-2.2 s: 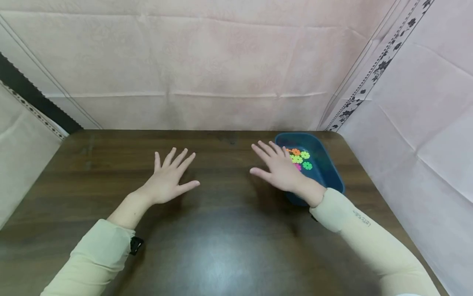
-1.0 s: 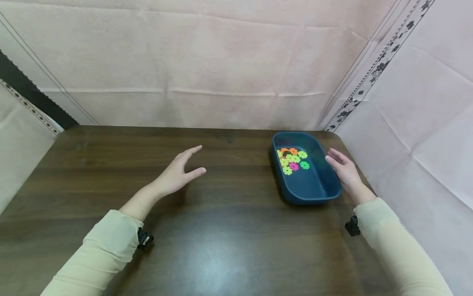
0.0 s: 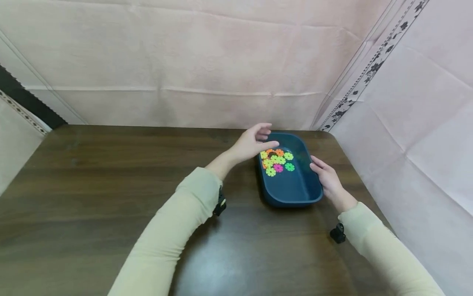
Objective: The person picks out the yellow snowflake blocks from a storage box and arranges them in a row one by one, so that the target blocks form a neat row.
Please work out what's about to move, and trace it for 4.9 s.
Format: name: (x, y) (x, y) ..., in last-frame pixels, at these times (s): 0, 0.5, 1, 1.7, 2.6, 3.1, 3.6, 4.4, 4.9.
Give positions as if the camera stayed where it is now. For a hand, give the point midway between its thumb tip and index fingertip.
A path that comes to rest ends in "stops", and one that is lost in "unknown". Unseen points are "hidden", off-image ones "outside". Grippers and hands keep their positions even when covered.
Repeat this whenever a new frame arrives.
yellow snowflake block: (275, 160) (275, 160) hidden hidden (268, 146) (240, 138) (213, 158) (206, 169) (206, 170)
left hand: (272, 134) (281, 141) (276, 160) (263, 161) (265, 145) (237, 135) (210, 155) (203, 165) (213, 154)

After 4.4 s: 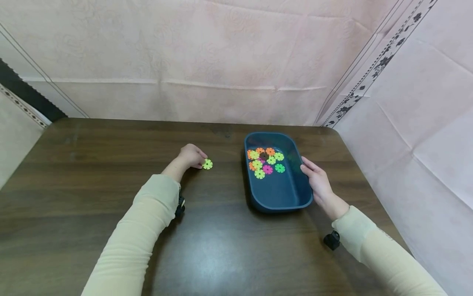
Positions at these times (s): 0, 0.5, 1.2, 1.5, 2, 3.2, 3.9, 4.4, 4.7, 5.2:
yellow snowflake block: (279, 156) (279, 156) (279, 156) (279, 156) (279, 156) hidden (287, 147) (268, 127) (239, 131) (199, 150)
left hand: (203, 161) (214, 150) (276, 142) (279, 147) (278, 142) (281, 159) (286, 144) (263, 124) (235, 127) (195, 146)

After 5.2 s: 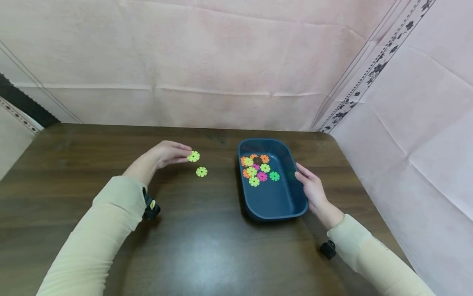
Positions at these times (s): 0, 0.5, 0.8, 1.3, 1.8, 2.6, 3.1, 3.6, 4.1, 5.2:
yellow snowflake block: (194, 156) (186, 171) (183, 173) stops
yellow snowflake block: (265, 168) (265, 168) (265, 168) (265, 168) (265, 168) (265, 168) (266, 170) (267, 171) (269, 166) (232, 138)
left hand: (190, 152) (182, 166) (180, 169) (209, 148) (265, 148) (270, 164) (267, 167) (265, 172) (270, 163) (229, 134)

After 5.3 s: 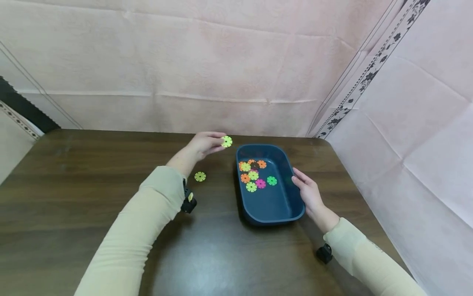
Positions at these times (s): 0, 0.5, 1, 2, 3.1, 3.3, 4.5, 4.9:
yellow snowflake block: (226, 141) (192, 150) (169, 170) (166, 180) stops
left hand: (223, 138) (188, 147) (166, 166) (169, 167) (266, 166) (263, 173) (256, 171) (258, 176)

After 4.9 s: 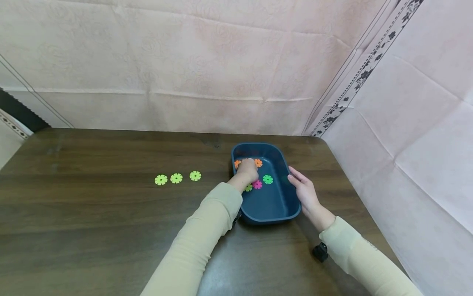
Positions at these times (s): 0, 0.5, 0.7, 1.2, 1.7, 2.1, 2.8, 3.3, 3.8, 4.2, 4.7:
yellow snowflake block: hidden (262, 170) (264, 166) (250, 152) (211, 143) (178, 150) (150, 169) (146, 178) stops
left hand: (254, 175) (262, 167) (265, 161) (249, 147) (207, 138) (175, 145) (145, 164) (142, 173) (144, 174) (181, 151) (242, 149)

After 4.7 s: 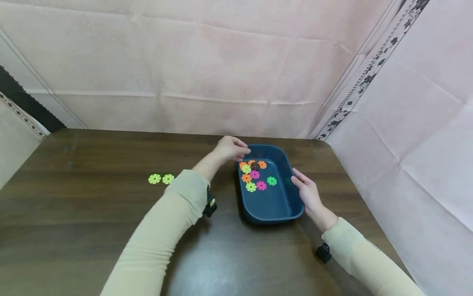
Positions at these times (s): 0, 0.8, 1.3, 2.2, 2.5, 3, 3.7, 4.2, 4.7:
yellow snowflake block: (251, 187) (251, 187) (256, 186) (267, 185) (261, 176) (231, 161) (175, 154) (149, 167) (141, 178)
left hand: (247, 150) (258, 176) (259, 181) (267, 184) (261, 173) (230, 158) (173, 150) (148, 164) (140, 174)

